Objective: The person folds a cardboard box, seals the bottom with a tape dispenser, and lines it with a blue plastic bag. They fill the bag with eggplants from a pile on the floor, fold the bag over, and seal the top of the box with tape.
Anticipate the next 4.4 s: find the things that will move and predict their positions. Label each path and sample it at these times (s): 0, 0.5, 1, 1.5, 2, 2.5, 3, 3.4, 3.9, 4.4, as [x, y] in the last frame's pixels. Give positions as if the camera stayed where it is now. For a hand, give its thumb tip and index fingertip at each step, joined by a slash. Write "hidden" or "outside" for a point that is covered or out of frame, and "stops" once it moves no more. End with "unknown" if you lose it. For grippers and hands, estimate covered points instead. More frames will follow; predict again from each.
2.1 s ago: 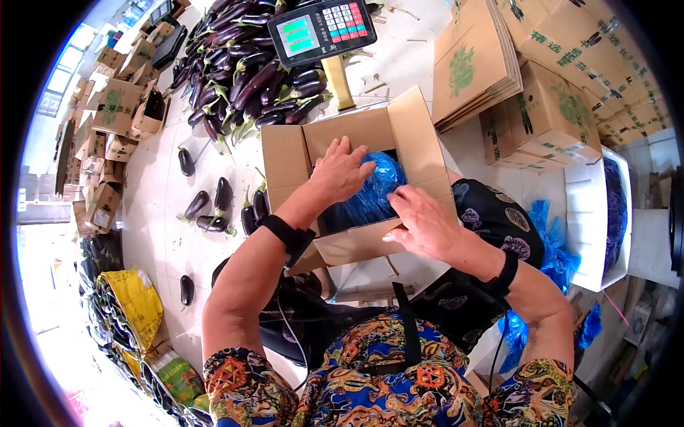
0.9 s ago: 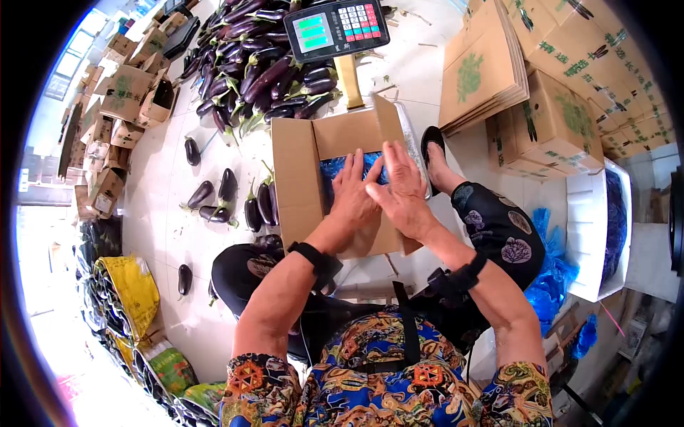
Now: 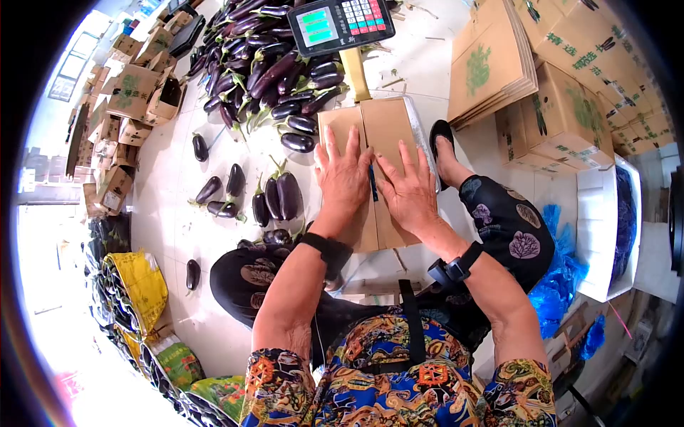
yellow tape dispenser: hidden hidden [464, 203] [464, 203] [464, 203] [464, 203] [498, 225] [492, 219] [503, 146] [419, 141]
left hand: [371, 157]/[355, 132] [373, 151]/[354, 126] [369, 166]/[352, 128] [371, 161]/[352, 129] [372, 161]/[352, 129] [370, 163]/[351, 130] [370, 157]/[353, 125] [370, 157]/[352, 124] [446, 103]/[429, 115] [379, 128]/[380, 141]
right hand: [381, 186]/[381, 159] [401, 193]/[382, 146] [392, 155]/[369, 96] [382, 127]/[363, 95] [412, 125]/[398, 92] [384, 143]/[387, 98] [481, 213]/[490, 189] [492, 232]/[502, 218] [489, 183]/[504, 143] [424, 181]/[433, 126]

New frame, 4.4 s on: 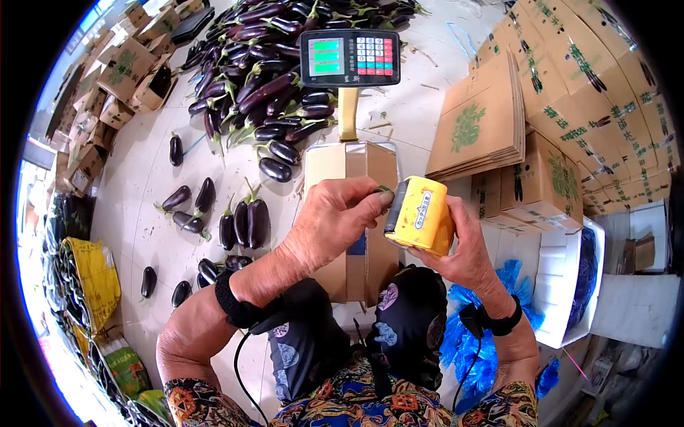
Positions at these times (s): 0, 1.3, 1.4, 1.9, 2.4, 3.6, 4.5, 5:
cardboard box with green print: [353, 222] [353, 222] [352, 225] [360, 227] [351, 216] [354, 212] [349, 208] [339, 207]
yellow tape dispenser: [420, 217] [354, 219] [355, 220] [354, 219] [355, 218] [418, 230] [340, 194] [340, 198]
left hand: [386, 197]/[381, 207] [292, 220]/[294, 219] [306, 218]/[302, 220] [311, 225]/[309, 224] [360, 178]/[345, 144] [352, 159]/[351, 142] [285, 178]/[296, 182] [304, 177]/[306, 170]
right hand: [412, 248]/[432, 201] [368, 234]/[362, 195] [371, 234]/[362, 195] [372, 234]/[364, 196] [378, 237]/[371, 198] [424, 244]/[424, 218] [363, 219]/[367, 187] [361, 221]/[368, 190]

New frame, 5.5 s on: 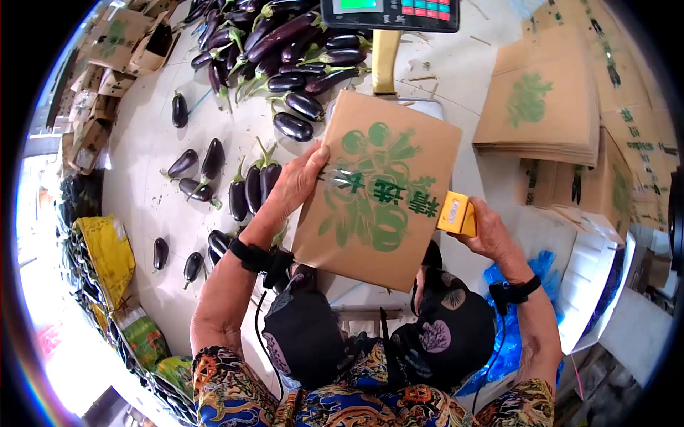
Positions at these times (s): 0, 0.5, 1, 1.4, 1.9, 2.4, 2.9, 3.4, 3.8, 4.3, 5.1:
cardboard box with green print: [376, 190] [414, 196] [384, 185] [378, 183] [377, 182] [376, 182] [443, 205] [421, 213] [378, 199] [410, 201] [413, 195]
yellow tape dispenser: [456, 215] [496, 214] [362, 162] [432, 194] [479, 228] [460, 203] [559, 186] [498, 181] [485, 171] [520, 241] [449, 194]
left hand: [326, 147]/[329, 147] [354, 152]/[375, 162] [350, 157]/[359, 137] [334, 139]/[335, 127] [337, 136]/[335, 132] [340, 134]/[334, 135] [469, 237]/[473, 157] [328, 177]/[330, 187] [302, 185]/[317, 190] [357, 143]/[357, 128] [371, 154]/[401, 184]
right hand: [454, 231]/[468, 204] [485, 237]/[507, 206] [390, 193]/[407, 152] [448, 224]/[468, 186] [474, 244]/[492, 225] [435, 206]/[433, 200] [573, 177]/[558, 176] [503, 171]/[490, 172] [494, 160]/[477, 158] [532, 242]/[515, 225] [436, 248]/[469, 180]

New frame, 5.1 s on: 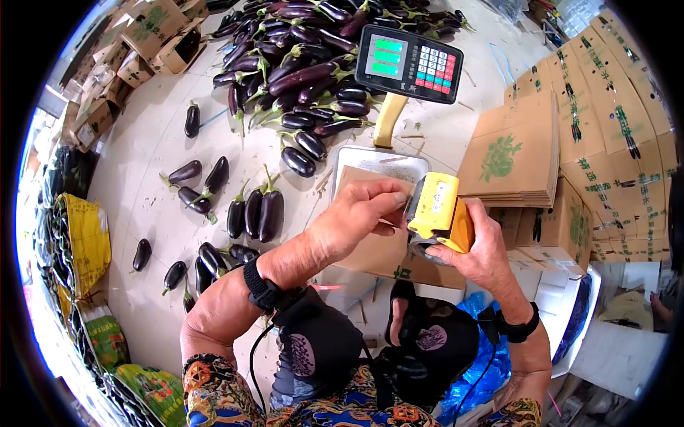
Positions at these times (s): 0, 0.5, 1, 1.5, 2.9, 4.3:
cardboard box with green print: [398, 233] [398, 233] [398, 233] [398, 233] [379, 228] [412, 231]
yellow tape dispenser: [439, 213] [411, 216] [391, 218] [374, 217] [381, 221] [493, 251]
left hand: [402, 177]/[409, 204] [366, 194]/[367, 205] [262, 184]/[266, 192] [292, 202]/[295, 209] [342, 167]/[355, 169] [368, 177]/[363, 169]
right hand: [429, 251]/[452, 205] [412, 249]/[434, 210] [402, 246]/[417, 208] [385, 239]/[399, 206] [390, 242]/[400, 209] [493, 269]/[508, 240]

